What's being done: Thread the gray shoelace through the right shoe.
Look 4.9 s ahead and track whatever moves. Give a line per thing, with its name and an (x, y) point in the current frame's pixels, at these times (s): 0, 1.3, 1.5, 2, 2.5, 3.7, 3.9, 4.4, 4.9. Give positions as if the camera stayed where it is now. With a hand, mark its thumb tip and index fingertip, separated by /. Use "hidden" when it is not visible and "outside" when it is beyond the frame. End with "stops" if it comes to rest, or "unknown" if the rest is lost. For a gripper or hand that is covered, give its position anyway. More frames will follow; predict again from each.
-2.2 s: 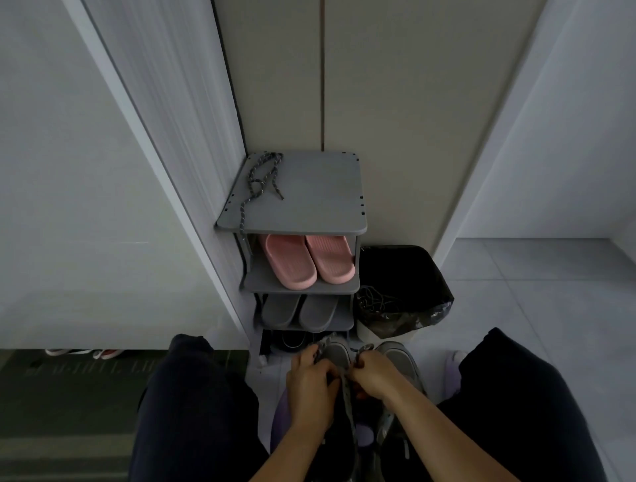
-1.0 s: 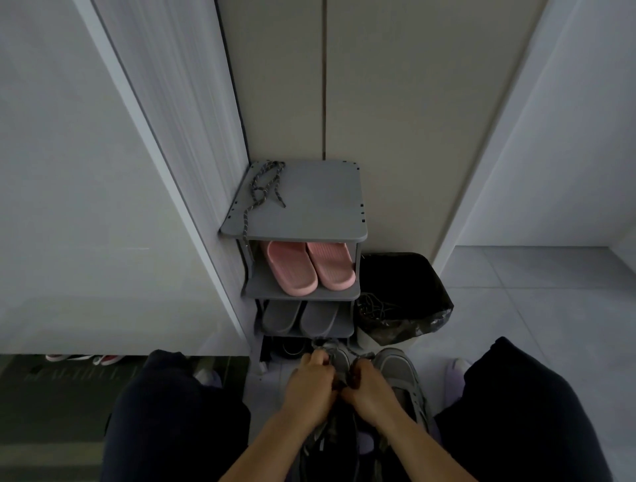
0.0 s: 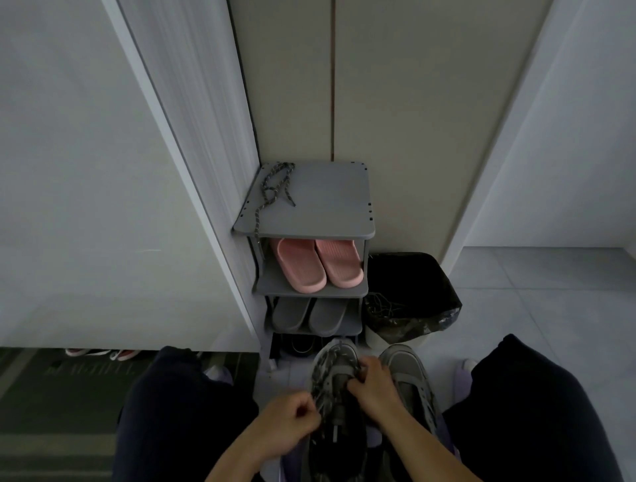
gray patterned shoelace: (324, 390) (336, 362) (338, 363) (334, 329) (337, 311) (331, 333) (326, 344) (325, 379) (324, 377)
left hand: (322, 413)/(314, 420) (320, 360)/(322, 365) (325, 358)/(328, 342) (332, 335)/(335, 327) (325, 306)/(335, 310) (330, 356)/(331, 354) (324, 365)/(324, 361) stops
right hand: (349, 381)/(354, 363) (350, 375)/(354, 356) (349, 376)/(353, 358) (339, 336)/(333, 330) (354, 336)/(349, 320) (327, 315)/(331, 324) (325, 321)/(325, 328) (335, 373)/(335, 372) (331, 376)/(332, 368)

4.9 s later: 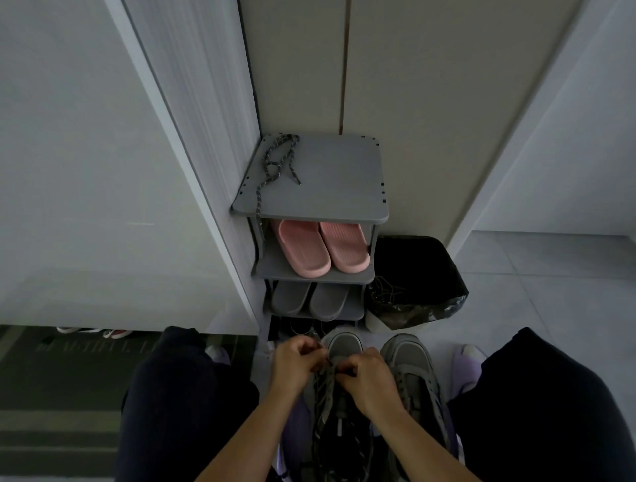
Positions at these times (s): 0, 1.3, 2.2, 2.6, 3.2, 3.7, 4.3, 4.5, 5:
gray patterned shoelace: (328, 368) (335, 351) (362, 364) (340, 367) (366, 357) (351, 362) (347, 357) (344, 351) (344, 316)
left hand: (326, 352)/(324, 350) (339, 355)/(335, 328) (338, 365)/(331, 334) (334, 367)/(331, 336) (333, 367)/(330, 337) (336, 369)/(338, 339) (338, 344)/(335, 329) (340, 340)/(327, 332) (341, 329)/(339, 312)
right hand: (335, 367)/(336, 358) (339, 364)/(343, 357) (379, 362)/(383, 365) (337, 374)/(334, 349) (401, 330)/(397, 337) (372, 360)/(374, 339) (357, 367)/(370, 376) (356, 377)/(368, 383) (348, 374)/(370, 384)

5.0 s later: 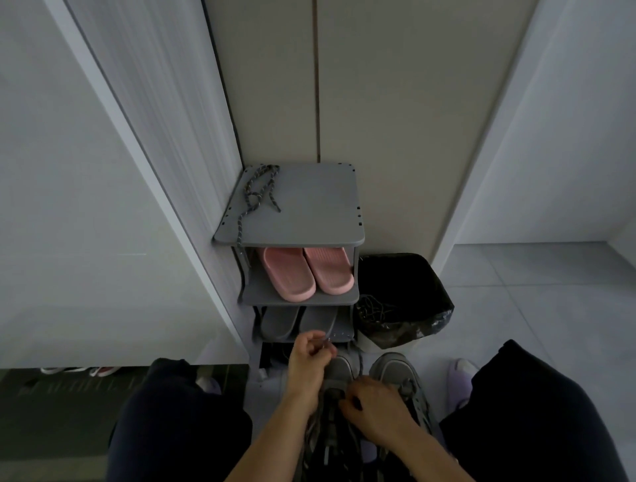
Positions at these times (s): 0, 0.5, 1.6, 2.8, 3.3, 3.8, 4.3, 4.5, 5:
gray patterned shoelace: (329, 338) (360, 372) (358, 366) (338, 387) (323, 394) (332, 390) stops
gray sneaker: (332, 421) (332, 424) (329, 432) (332, 438) (332, 438) (331, 434) stops
left hand: (326, 351)/(324, 335) (328, 380)/(327, 363) (321, 395)/(323, 368) (259, 365)/(260, 363) (273, 386)/(269, 404) (338, 401)/(320, 378) (336, 403)/(320, 389) (333, 402)/(317, 394) (326, 383)/(323, 382)
right hand: (335, 397)/(356, 407) (394, 350)/(400, 368) (404, 334)/(414, 351) (406, 345)/(419, 365) (372, 384)/(376, 406) (338, 381)/(345, 386) (333, 368)/(340, 372) (344, 376)/(346, 378) (341, 389)/(351, 394)

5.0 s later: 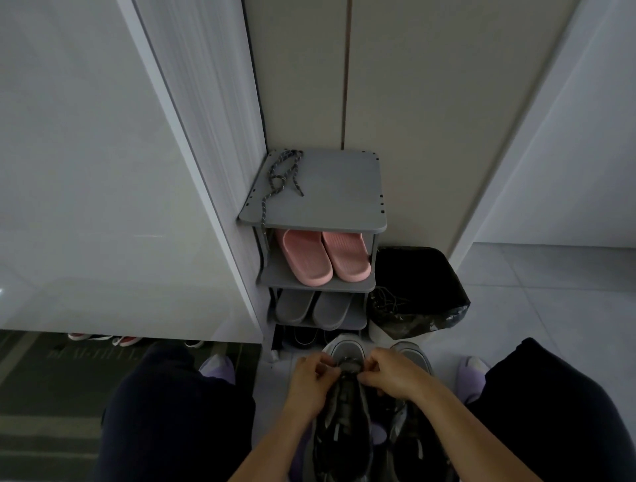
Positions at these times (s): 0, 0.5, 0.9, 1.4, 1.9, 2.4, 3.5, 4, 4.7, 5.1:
gray patterned shoelace: (348, 368) (344, 357) (338, 338) (293, 343) (343, 371) (344, 371) (357, 335) (359, 361) (348, 367) (340, 365)
left hand: (339, 366)/(337, 364) (345, 340)/(338, 337) (327, 317)/(322, 317) (243, 302)/(239, 323) (324, 374)/(315, 326) (315, 367)/(313, 365) (408, 395)/(407, 371) (335, 390)/(340, 408) (334, 365)/(334, 361) (338, 353)/(333, 339)
right hand: (355, 372)/(364, 377) (352, 380)/(365, 370) (351, 380)/(364, 369) (355, 374)/(366, 373) (353, 371)/(362, 377) (372, 362)/(384, 371) (369, 305)/(364, 303) (410, 348)/(413, 361) (348, 383)/(360, 378) (340, 377)/(354, 379)

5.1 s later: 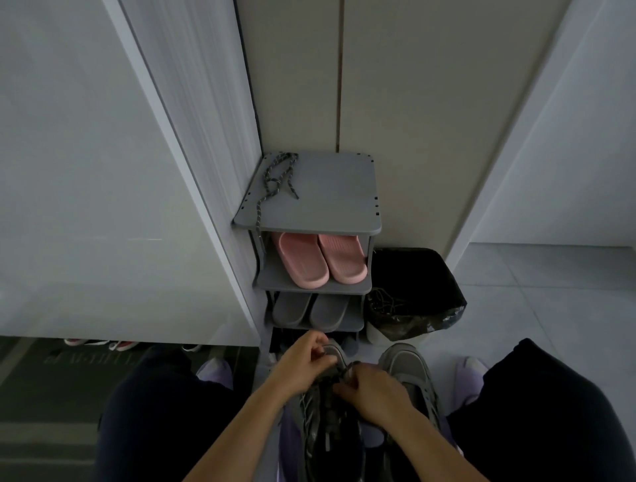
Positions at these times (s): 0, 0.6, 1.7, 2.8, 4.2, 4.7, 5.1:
gray patterned shoelace: (336, 368) (350, 360) (348, 363) (329, 373) (370, 360) (359, 379) (356, 375)
left hand: (335, 356)/(329, 342) (317, 389)/(318, 364) (317, 364)/(317, 368) (331, 398)/(321, 370) (366, 401)/(370, 412) (347, 379)/(356, 375) (325, 381)/(327, 377)
right hand: (336, 380)/(350, 381) (384, 336)/(388, 345) (382, 349)/(387, 354) (336, 369)/(337, 371) (413, 326)/(404, 333) (364, 376)/(366, 378) (373, 369)/(365, 373)

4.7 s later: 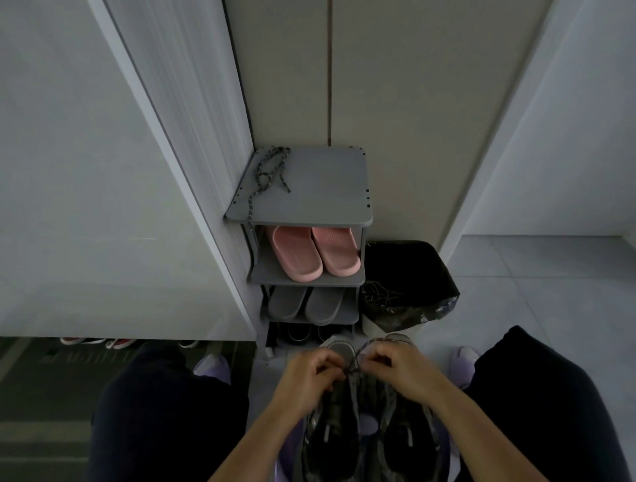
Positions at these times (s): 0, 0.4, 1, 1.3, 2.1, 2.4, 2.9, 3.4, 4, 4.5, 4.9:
gray patterned shoelace: (352, 368) (349, 364) (334, 367) (327, 352) (339, 368) (357, 356) (352, 374) (351, 370) (351, 376) (341, 367) (327, 366)
left hand: (340, 369)/(349, 364) (319, 371)/(321, 367) (339, 390)/(327, 371) (334, 385)/(324, 362) (330, 385)/(322, 369) (327, 380)/(318, 367) (341, 381)/(345, 375) (332, 389)/(352, 378) (344, 382)/(351, 375) (331, 376)/(336, 380) (297, 360)/(306, 362)
right hand: (357, 365)/(359, 367) (365, 358)/(358, 362) (342, 366)/(351, 369) (332, 357)/(342, 358) (347, 362)/(344, 345) (376, 346)/(385, 353) (366, 365)/(365, 370) (357, 368)/(352, 367) (354, 370)/(351, 369) (346, 384)/(359, 370) (350, 403)/(364, 405)

